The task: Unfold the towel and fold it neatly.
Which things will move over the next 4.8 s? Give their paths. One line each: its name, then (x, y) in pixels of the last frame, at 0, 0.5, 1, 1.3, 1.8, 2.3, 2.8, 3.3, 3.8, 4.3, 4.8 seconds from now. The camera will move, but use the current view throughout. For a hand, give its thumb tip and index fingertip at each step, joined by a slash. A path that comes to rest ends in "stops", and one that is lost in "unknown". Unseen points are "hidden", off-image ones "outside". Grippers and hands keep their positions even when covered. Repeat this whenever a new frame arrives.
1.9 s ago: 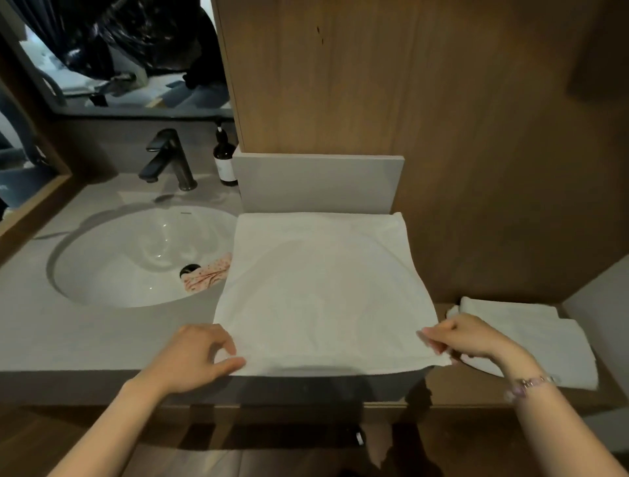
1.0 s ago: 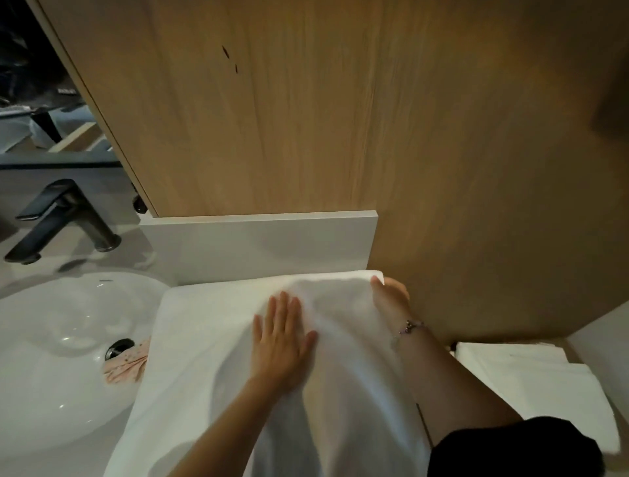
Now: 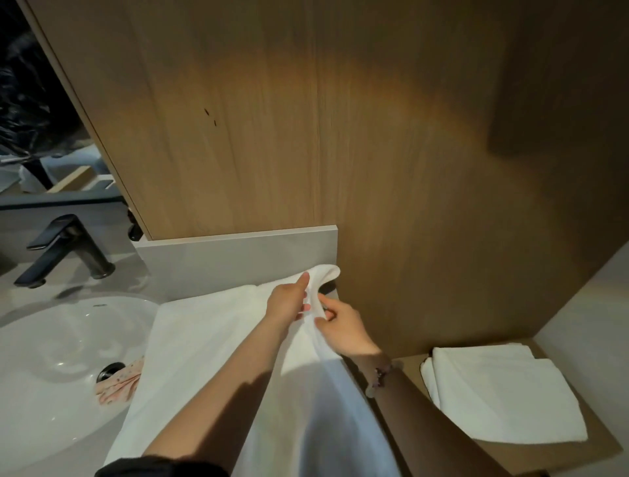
white towel: (270, 379) (254, 396) (247, 416) (233, 416) (223, 416) (210, 413) (216, 389) (210, 397) (219, 380) (243, 379) (252, 381)
left hand: (307, 272)/(309, 293) (264, 287)/(261, 302) (286, 322)/(266, 320) (312, 348)/(300, 340) (235, 343)/(258, 323) (201, 377)/(214, 335) (206, 370)/(218, 329) (216, 360)/(234, 336) (209, 380)/(190, 364) (201, 425)/(199, 366) (139, 425)/(125, 462)
right hand: (315, 316)/(306, 292) (312, 418)/(321, 389) (311, 448)/(307, 420) (274, 445)/(264, 391) outside outside/(192, 469) (250, 283)/(252, 274) (289, 300)/(302, 308) (322, 335)/(339, 346) (348, 382)/(353, 390) (346, 405)/(350, 394)

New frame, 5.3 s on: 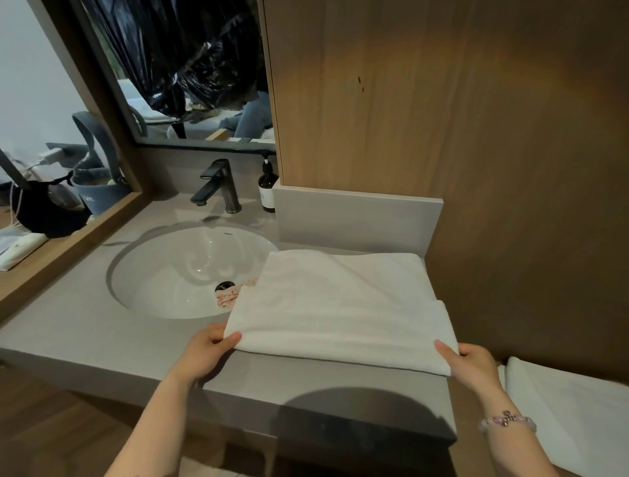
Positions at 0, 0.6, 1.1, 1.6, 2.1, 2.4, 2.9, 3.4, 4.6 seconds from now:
white towel: (341, 309) (341, 312) (343, 309) (342, 311) (344, 317) (345, 322) (344, 317) (344, 303) (342, 341)
left hand: (242, 331)/(250, 336) (246, 340)/(240, 352) (307, 313)/(293, 292) (299, 322)/(280, 294) (275, 263)/(258, 255) (275, 258)/(263, 270) (267, 255)/(261, 264) (261, 245)/(252, 255) (236, 358)/(235, 360)
right hand: (433, 341)/(441, 362) (430, 361)/(441, 366) (380, 313)/(386, 298) (391, 319)/(402, 292) (411, 264)/(417, 268) (403, 265)/(412, 273) (422, 258)/(425, 260) (436, 259)/(434, 267) (443, 380)/(447, 378)

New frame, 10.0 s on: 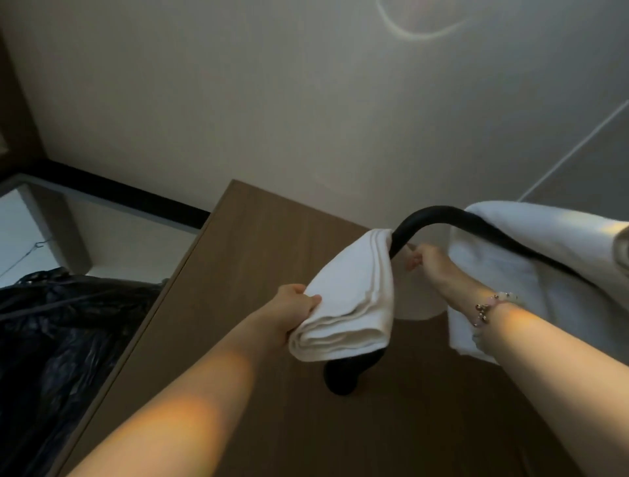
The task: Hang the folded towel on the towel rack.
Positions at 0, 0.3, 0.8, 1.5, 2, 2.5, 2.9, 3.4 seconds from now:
white towel: (349, 293) (340, 298) (363, 301) (391, 287) (393, 280) (394, 278) (397, 279) (392, 278)
left hand: (320, 297)/(308, 295) (309, 304)/(312, 305) (351, 296)/(315, 290) (383, 323)/(362, 332) (383, 303)/(404, 303) (380, 302)/(416, 313) (361, 299)/(397, 302) (376, 314)/(389, 308)
right hand: (403, 256)/(397, 266) (389, 267)/(381, 274) (388, 241)/(375, 267) (396, 286)/(415, 275) (405, 292)/(421, 288) (410, 270)/(436, 284) (411, 279)/(430, 289) (415, 277)/(444, 295)

